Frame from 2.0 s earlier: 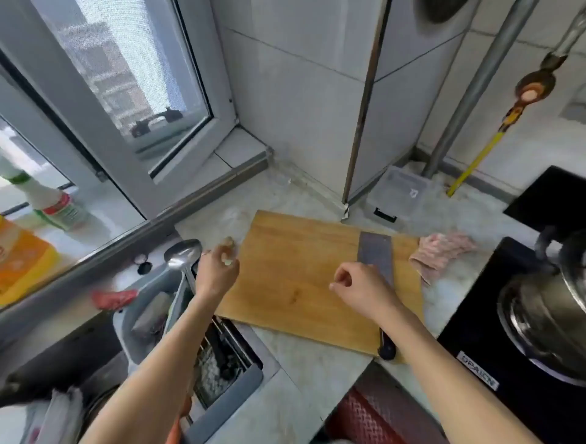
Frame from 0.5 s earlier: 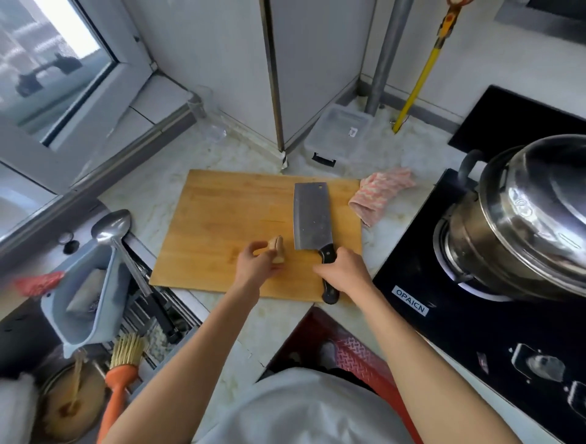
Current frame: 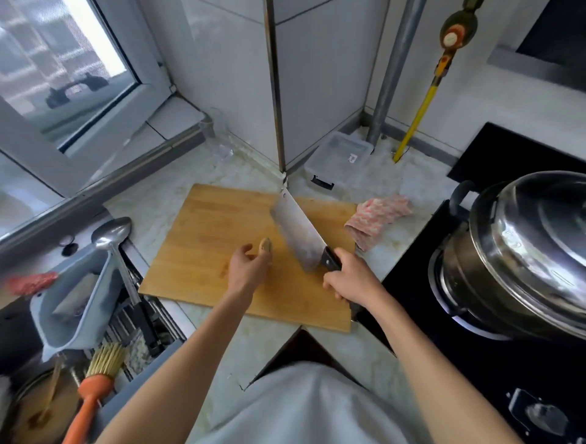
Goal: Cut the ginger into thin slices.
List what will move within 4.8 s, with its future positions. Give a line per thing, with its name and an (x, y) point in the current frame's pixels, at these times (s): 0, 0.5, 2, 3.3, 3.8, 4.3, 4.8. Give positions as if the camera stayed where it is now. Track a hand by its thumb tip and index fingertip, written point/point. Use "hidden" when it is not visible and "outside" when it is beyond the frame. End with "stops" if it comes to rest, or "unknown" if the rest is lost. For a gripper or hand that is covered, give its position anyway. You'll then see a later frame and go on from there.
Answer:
cleaver with black handle: (303, 236) (297, 239) (285, 246) (281, 243) (279, 240) (280, 239) (276, 235)
chunk of ginger: (265, 247) (276, 253) (280, 255) (277, 255) stops
left hand: (268, 242)/(252, 245) (276, 248)/(273, 258) (282, 262)/(280, 257) (285, 260)/(287, 257) stops
right hand: (331, 278)/(326, 269) (308, 263)/(318, 273) (302, 269)/(318, 287) (300, 271)/(313, 285) (296, 267)/(310, 279) (295, 264)/(311, 277) (291, 263)/(305, 274)

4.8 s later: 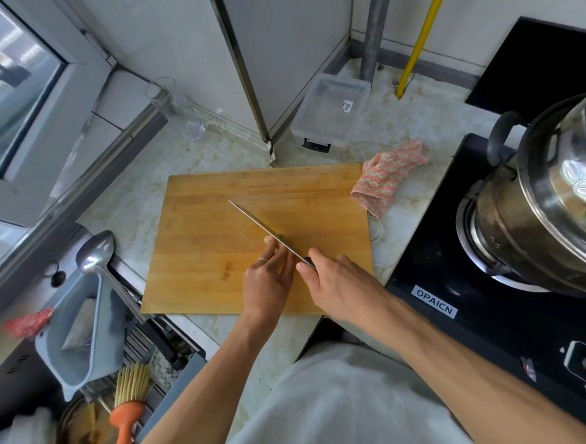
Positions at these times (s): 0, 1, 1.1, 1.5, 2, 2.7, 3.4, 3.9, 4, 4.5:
cleaver with black handle: (273, 234) (280, 237) (280, 237) (291, 237) (288, 243) (284, 240) (314, 236) (311, 242) (304, 243) (300, 244)
chunk of ginger: (277, 244) (280, 245) (281, 245) (282, 248) (282, 246) (281, 250) (282, 248) (290, 247) stops
left hand: (290, 255)/(293, 249) (287, 256)/(284, 246) (287, 256)/(283, 246) (282, 262)/(281, 253) (286, 260)/(282, 257) (283, 258)/(277, 247) (284, 261)/(281, 253) (290, 261)/(289, 252) (290, 262)/(289, 254) (293, 255)/(286, 245)
right hand: (299, 262)/(318, 271) (306, 268)/(324, 281) (309, 270)/(326, 285) (316, 267)/(336, 289) (310, 272)/(326, 291) (311, 266)/(327, 279) (331, 260)/(345, 283) (330, 267)/(345, 291) (328, 271)/(343, 296) (323, 275)/(340, 297)

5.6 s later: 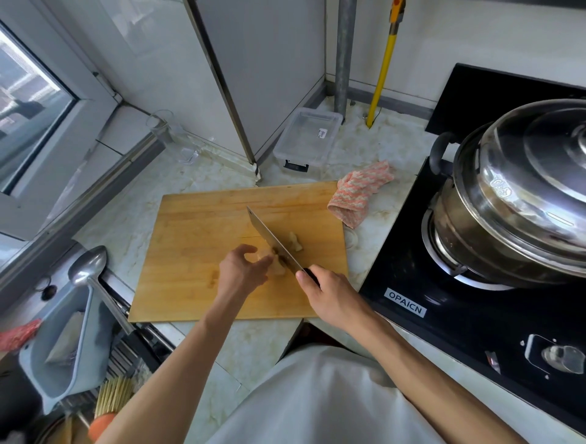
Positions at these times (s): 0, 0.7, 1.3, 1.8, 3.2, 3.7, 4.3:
cleaver with black handle: (277, 246) (268, 247) (264, 254) (265, 253) (263, 250) (261, 246) (278, 252)
left hand: (271, 253)/(259, 251) (272, 254)/(262, 252) (273, 259)/(271, 254) (276, 257)/(271, 251) (272, 261)/(266, 253) stops
right hand: (298, 271)/(314, 291) (295, 268)/(318, 289) (293, 279)/(313, 289) (295, 278)/(315, 288) (288, 272)/(308, 284) (284, 268)/(301, 280) (305, 274)/(327, 296)

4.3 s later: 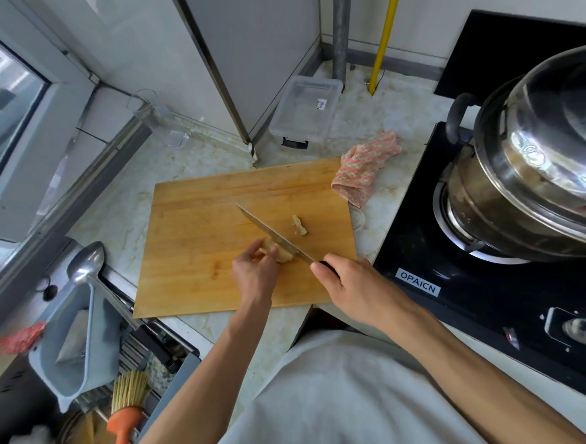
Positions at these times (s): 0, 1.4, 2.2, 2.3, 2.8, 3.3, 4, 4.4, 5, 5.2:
cleaver with black handle: (282, 241) (263, 236) (280, 239) (283, 232) (293, 234) (302, 245) (298, 234) (279, 239) (287, 230) (290, 227)
chunk of ginger: (278, 252) (275, 253) (280, 255) (278, 254) (277, 256) (277, 256) (280, 254) (275, 257) (268, 258) (267, 258)
left hand: (274, 247)/(265, 240) (276, 247)/(267, 240) (276, 247)/(268, 239) (276, 247)/(270, 239) (239, 231)/(238, 218) (270, 222)/(293, 198) (290, 264)/(279, 244) (288, 265)/(271, 247) (281, 267)/(264, 249) (280, 267)/(264, 249)
right hand: (313, 263)/(337, 285) (291, 262)/(309, 272) (305, 259)/(323, 277) (305, 252)/(324, 272) (317, 262)/(331, 254) (321, 272)/(329, 255) (321, 242)/(330, 266) (305, 252)/(315, 273) (308, 243)/(316, 267) (313, 236)/(312, 256)

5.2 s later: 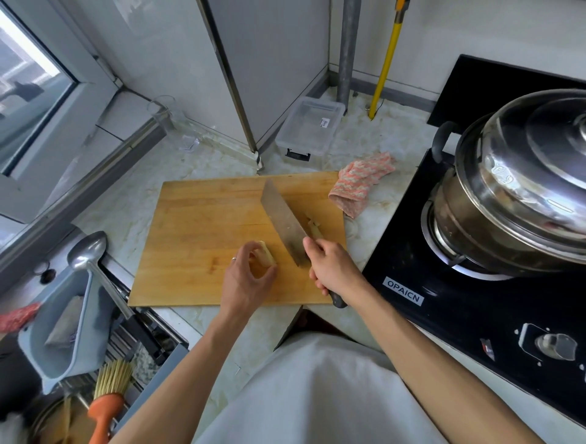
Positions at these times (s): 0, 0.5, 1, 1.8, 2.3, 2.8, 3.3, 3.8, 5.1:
cleaver with black handle: (288, 227) (283, 242) (282, 250) (270, 241) (257, 247) (248, 247) (250, 246) (247, 245) (252, 242)
chunk of ginger: (264, 255) (259, 252) (252, 252) (255, 252) (251, 258) stops
left hand: (275, 265)/(262, 247) (272, 253)/(246, 242) (258, 247)/(250, 246) (249, 257)/(253, 244) (249, 250)/(244, 248) (255, 253)/(247, 251) stops
right hand: (308, 237)/(307, 256) (304, 258)/(312, 282) (300, 269)/(306, 292) (294, 262)/(305, 286) (281, 268)/(292, 291) (275, 271)/(292, 295) (274, 271)/(292, 295) (270, 270)/(287, 293) (275, 269)/(292, 291)

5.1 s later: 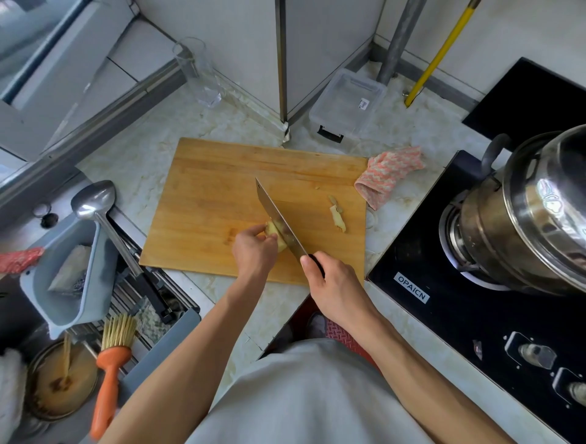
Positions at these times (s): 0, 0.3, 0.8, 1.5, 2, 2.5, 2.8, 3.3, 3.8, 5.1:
cleaver with black handle: (284, 225) (278, 221) (276, 219) (309, 215) (313, 198) (312, 173) (315, 171) (311, 173) (317, 170) (279, 217)
chunk of ginger: (275, 236) (275, 236) (275, 237) (276, 234) (285, 230) (304, 228) (307, 227) (311, 216) (302, 217) (276, 237)
left hand: (271, 233)/(263, 225) (272, 233)/(264, 225) (274, 234)/(266, 226) (283, 232)/(264, 215) (295, 246)/(283, 215) (308, 248)/(308, 209) (311, 247)/(309, 209) (318, 234)/(308, 201) (312, 231)/(297, 202) (279, 230)/(266, 230)
right hand: (304, 256)/(318, 279) (296, 250)/(308, 271) (292, 250)/(303, 267) (328, 238)/(336, 260) (319, 243)/(335, 250) (313, 227)/(324, 227) (325, 221)/(331, 218) (327, 220)/(332, 219) (336, 211)/(336, 208) (306, 237)/(319, 257)

